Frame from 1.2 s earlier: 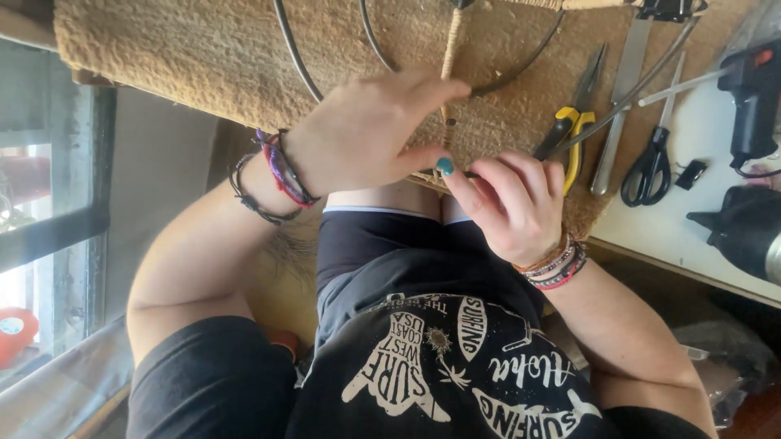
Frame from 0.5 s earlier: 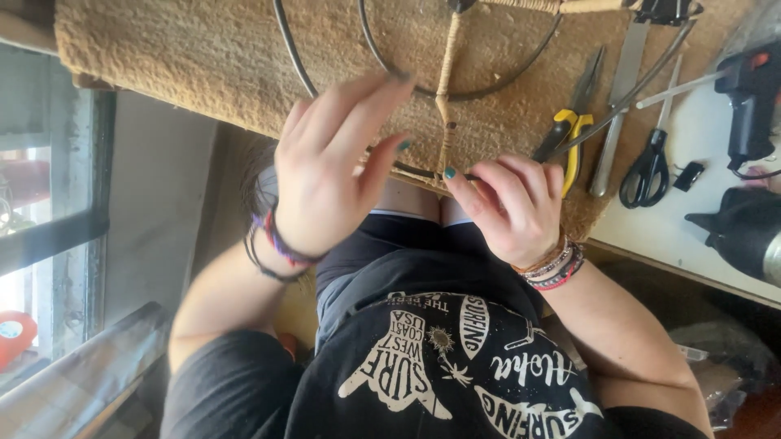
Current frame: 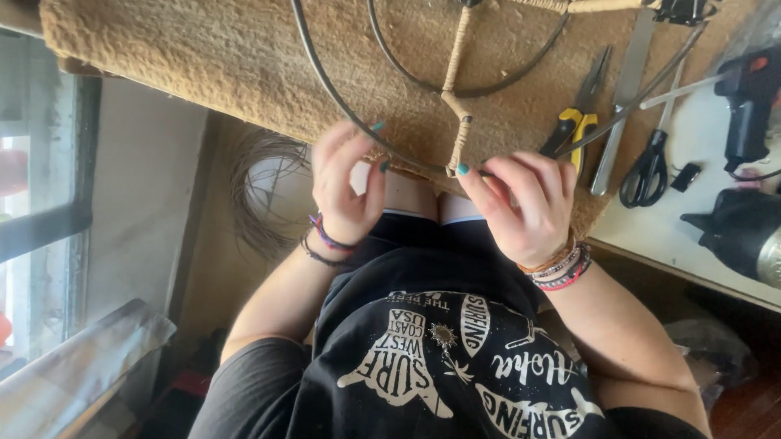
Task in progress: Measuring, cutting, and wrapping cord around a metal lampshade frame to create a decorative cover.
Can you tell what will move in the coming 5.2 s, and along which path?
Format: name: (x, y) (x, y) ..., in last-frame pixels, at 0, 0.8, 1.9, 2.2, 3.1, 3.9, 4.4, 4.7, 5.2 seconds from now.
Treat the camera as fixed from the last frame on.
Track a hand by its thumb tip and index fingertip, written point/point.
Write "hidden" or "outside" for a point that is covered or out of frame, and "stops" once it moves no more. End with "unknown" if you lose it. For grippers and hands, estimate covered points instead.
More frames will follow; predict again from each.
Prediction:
metal lampshade frame with cord-wrapped spokes: (464, 44) (472, 32) (467, 31) (463, 29) (462, 28) (465, 28) (457, 18) stops
left hand: (384, 153)/(380, 137) (459, 146)/(454, 150) (457, 139)/(453, 138) (455, 139)/(450, 138) (446, 144)/(453, 137) (435, 145)/(447, 134) (412, 154)/(434, 135) (393, 168)/(426, 121) (417, 189)/(418, 162)
right hand: (488, 175)/(453, 161) (496, 169)/(461, 163) (454, 199)/(506, 143) (483, 214)/(513, 197) (505, 176)/(486, 165) (462, 139)/(453, 145) (436, 171)/(439, 161) (440, 161)/(434, 147) (431, 147)/(442, 156)

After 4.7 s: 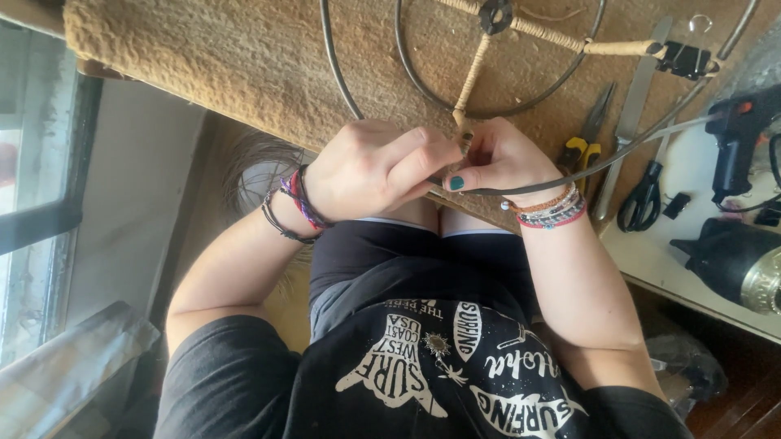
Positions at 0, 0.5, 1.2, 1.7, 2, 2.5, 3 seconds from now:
left hand: (428, 190)/(456, 148) (440, 209)/(441, 184) (431, 164)/(439, 187) (425, 162)/(430, 199) (425, 166)/(429, 203) (423, 169)/(422, 207) (418, 171)/(417, 209)
right hand: (454, 183)/(449, 169) (448, 169)/(457, 178) (432, 143)/(442, 165) (428, 142)/(436, 170) (425, 147)/(437, 174) (422, 151)/(435, 178) (413, 155)/(429, 182)

